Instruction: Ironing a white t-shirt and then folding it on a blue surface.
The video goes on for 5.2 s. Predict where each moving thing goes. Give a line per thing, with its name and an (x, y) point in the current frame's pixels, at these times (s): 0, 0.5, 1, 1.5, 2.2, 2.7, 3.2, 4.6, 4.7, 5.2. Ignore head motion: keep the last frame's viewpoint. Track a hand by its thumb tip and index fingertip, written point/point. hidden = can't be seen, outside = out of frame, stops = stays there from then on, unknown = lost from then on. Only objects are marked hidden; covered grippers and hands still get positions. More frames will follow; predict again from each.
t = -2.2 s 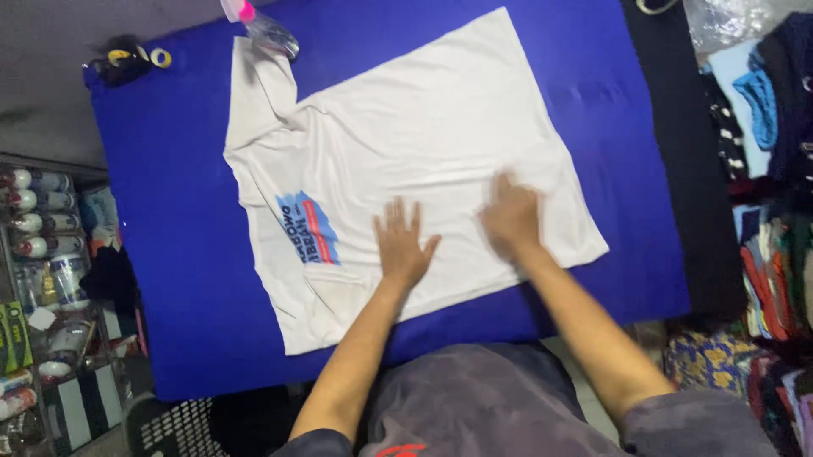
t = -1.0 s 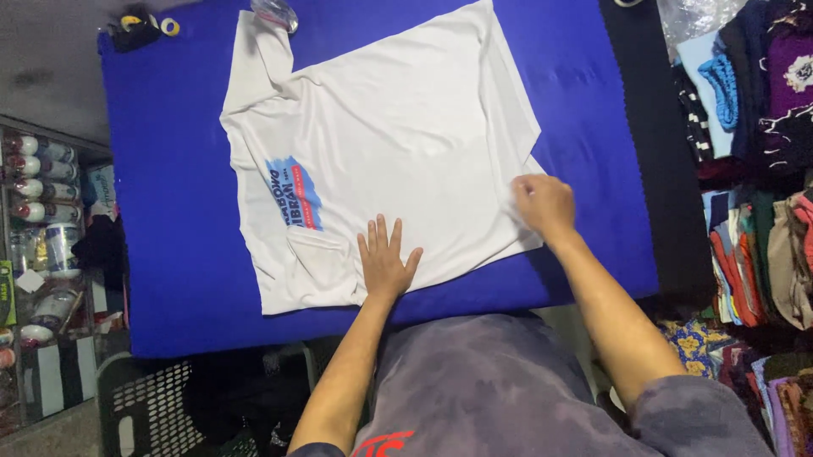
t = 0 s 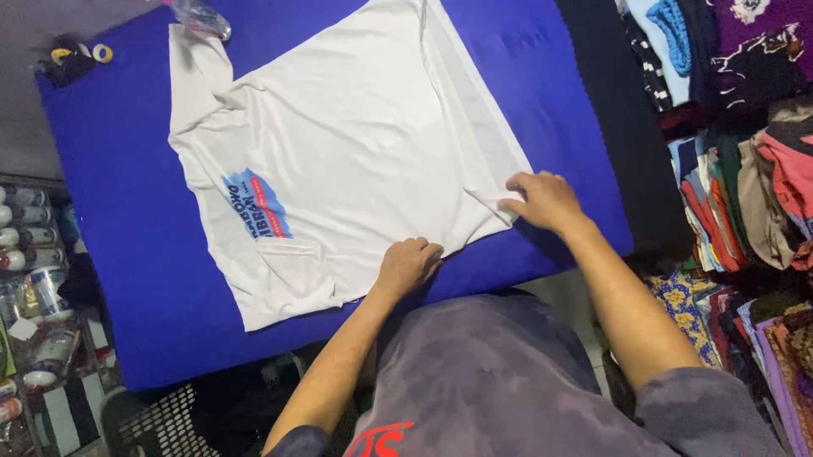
left hand: (442, 265)/(438, 254) (437, 267)/(439, 261) (415, 250)/(412, 238) (314, 253)/(298, 241) (217, 277)/(212, 279) (230, 224)/(197, 211) (227, 179)/(194, 164) (362, 171)/(330, 147) stops
right hand: (502, 204)/(512, 187) (547, 220)/(566, 217) (493, 196)/(512, 163) (440, 204)/(448, 170) (330, 267)/(319, 237) (359, 204)/(366, 166) (331, 143)/(337, 109) (413, 155)/(422, 126) (422, 147)/(429, 124) (394, 34)/(398, 11)

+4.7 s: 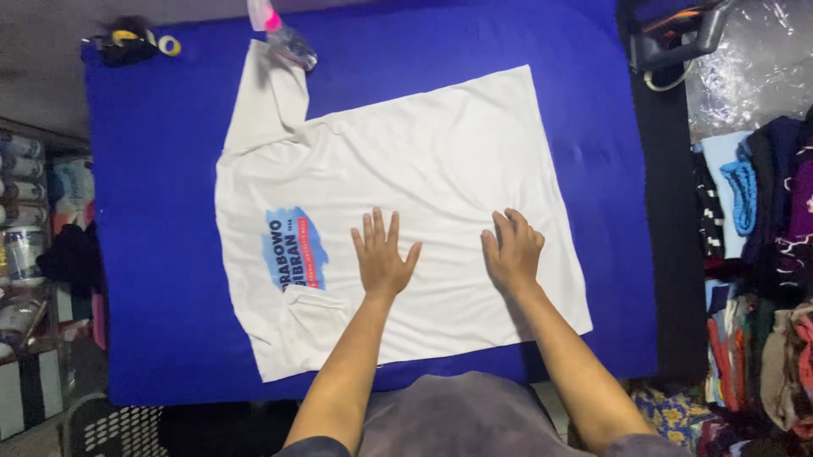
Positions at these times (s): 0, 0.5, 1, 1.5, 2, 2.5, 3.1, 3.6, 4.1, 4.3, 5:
corded clothes iron: (680, 34) (680, 34) (671, 32) (596, 71) (478, 147) (474, 139) (445, 129) (477, 154) (490, 247) (536, 199) (508, 269)
left hand: (420, 244)/(394, 212) (417, 241)/(393, 209) (414, 240)/(392, 209) (415, 240)/(393, 210) (415, 241)/(392, 210) (414, 239)/(390, 208) (413, 239)/(382, 208) (413, 247)/(390, 223) (420, 302)/(390, 267) stops
right hand: (485, 235)/(497, 215) (486, 123)/(497, 104) (677, 42)/(726, 55) (595, 75)/(615, 70) (456, 152)/(478, 140) (452, 142)/(478, 128) (424, 127)/(443, 116) (456, 156)/(479, 142) (467, 250)/(489, 237) (519, 182)/(544, 176) (487, 275)/(504, 259)

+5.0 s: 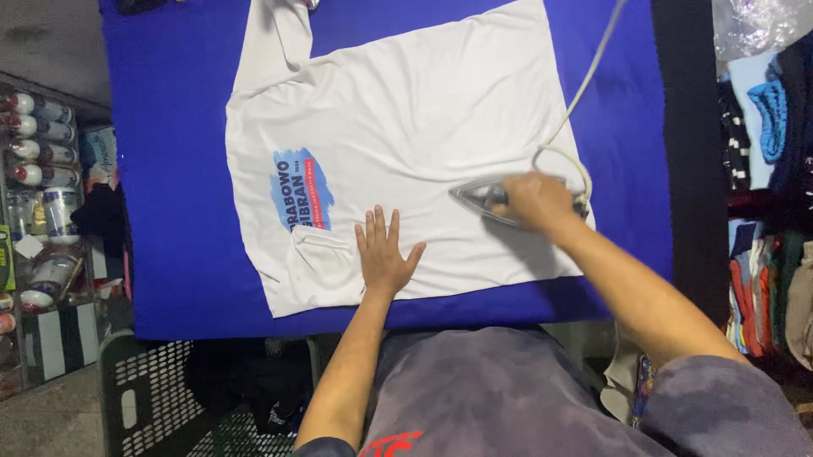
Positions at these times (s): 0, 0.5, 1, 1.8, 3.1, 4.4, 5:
white t-shirt with blue logo: (400, 168) (400, 168) (400, 168) (395, 166) (386, 173) (384, 182) (381, 183)
corded clothes iron: (512, 201) (517, 196) (533, 224) (446, 217) (339, 277) (285, 257) (280, 270)
left hand: (423, 244)/(394, 211) (422, 244)/(392, 212) (417, 246)/(389, 213) (336, 254)/(326, 248) (273, 295)/(265, 305) (272, 295)/(265, 303) (266, 302)/(264, 310)
right hand: (491, 208)/(510, 193) (498, 209)/(517, 190) (510, 224)/(533, 212) (422, 216)/(449, 205) (319, 294)/(344, 277) (264, 265)/(289, 250) (257, 279)/(280, 263)

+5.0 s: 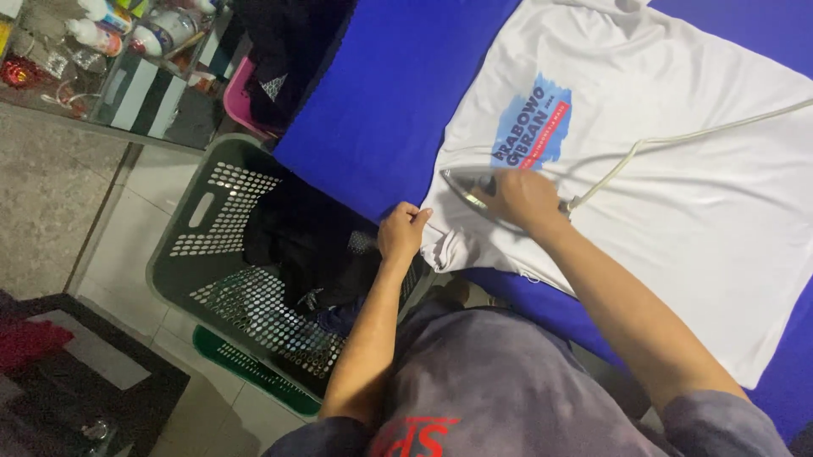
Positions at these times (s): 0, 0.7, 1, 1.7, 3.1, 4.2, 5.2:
white t-shirt with blue logo: (622, 178) (621, 180) (625, 178) (621, 185) (635, 189) (634, 178) (631, 173)
corded clothes iron: (498, 197) (501, 228) (508, 197) (514, 230) (651, 308) (594, 252) (727, 297)
left hand: (430, 210)/(416, 214) (427, 210)/(415, 213) (428, 211)/(416, 213) (427, 208)/(417, 211) (495, 284)/(499, 269) (500, 224)/(478, 187) (527, 231)/(510, 191)
right hand: (472, 190)/(499, 189) (473, 230)/(503, 224) (483, 194)/(510, 196) (486, 232)/(513, 229) (629, 302)/(655, 299) (574, 246)/(594, 244) (705, 280)/(719, 280)

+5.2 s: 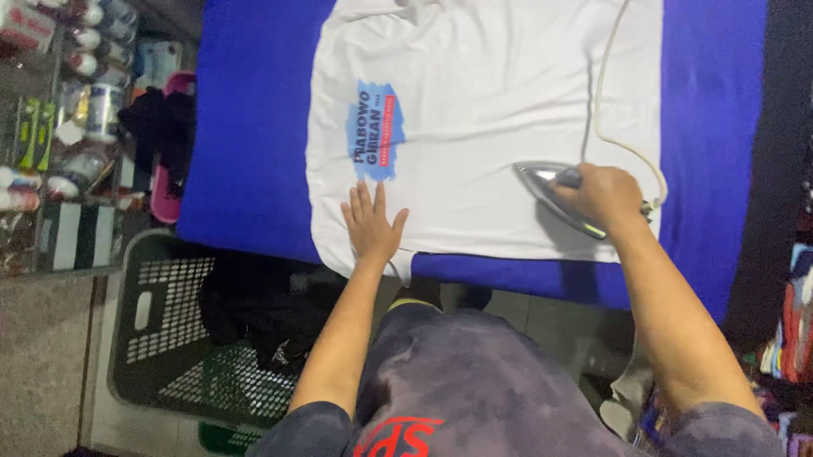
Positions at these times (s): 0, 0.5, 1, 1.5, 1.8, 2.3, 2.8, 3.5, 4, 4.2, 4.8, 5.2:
corded clothes iron: (574, 196) (445, 171) (438, 140) (413, 67) (439, 20) (388, 79) (417, 72) (517, 18) (614, 13) (542, 58) (569, 119) (633, 90)
left hand: (406, 212)/(376, 184) (363, 167)/(356, 159) (367, 65)/(346, 37) (367, 9)/outside (352, 33)/(334, 4) (320, 46)/(302, 23) (346, 110)/(318, 79) (415, 57)/(388, 22) (404, 52)/(380, 21) (394, 92)/(381, 66) (392, 121)/(370, 95) (392, 121)/(369, 93)
right hand: (548, 189)/(566, 184) (422, 173)/(443, 165) (416, 155)/(433, 142) (393, 83)/(410, 73) (420, 15)/(447, 12) (369, 91)/(384, 78) (395, 80)/(415, 72) (497, 12)/(524, 8) outside (523, 50)/(547, 48) (552, 105)/(579, 109) (622, 67)/(653, 76)

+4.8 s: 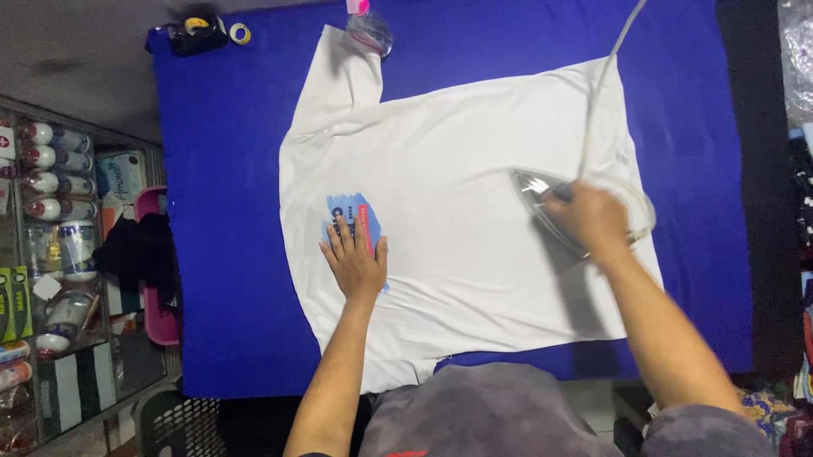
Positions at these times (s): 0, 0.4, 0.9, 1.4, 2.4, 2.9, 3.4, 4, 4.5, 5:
corded clothes iron: (563, 213) (618, 172) (447, 197) (415, 147) (452, 168) (320, 157) (330, 167) (467, 133) (610, 125) (459, 237)
left hand: (384, 239)/(355, 217) (384, 240)/(354, 218) (373, 232)/(340, 210) (374, 231)/(343, 208) (349, 233)/(316, 214) (341, 237)/(300, 219) (342, 235)/(300, 217) (353, 226)/(320, 198) (390, 210)/(363, 183) (397, 260)/(388, 250)
right hand: (542, 203)/(569, 200) (602, 154)/(634, 153) (426, 204)/(451, 191) (397, 143)/(414, 133) (431, 175)/(453, 156) (298, 161)/(318, 144) (311, 178)/(330, 158) (448, 122)/(470, 113) (596, 101)/(636, 100) (439, 243)/(459, 228)

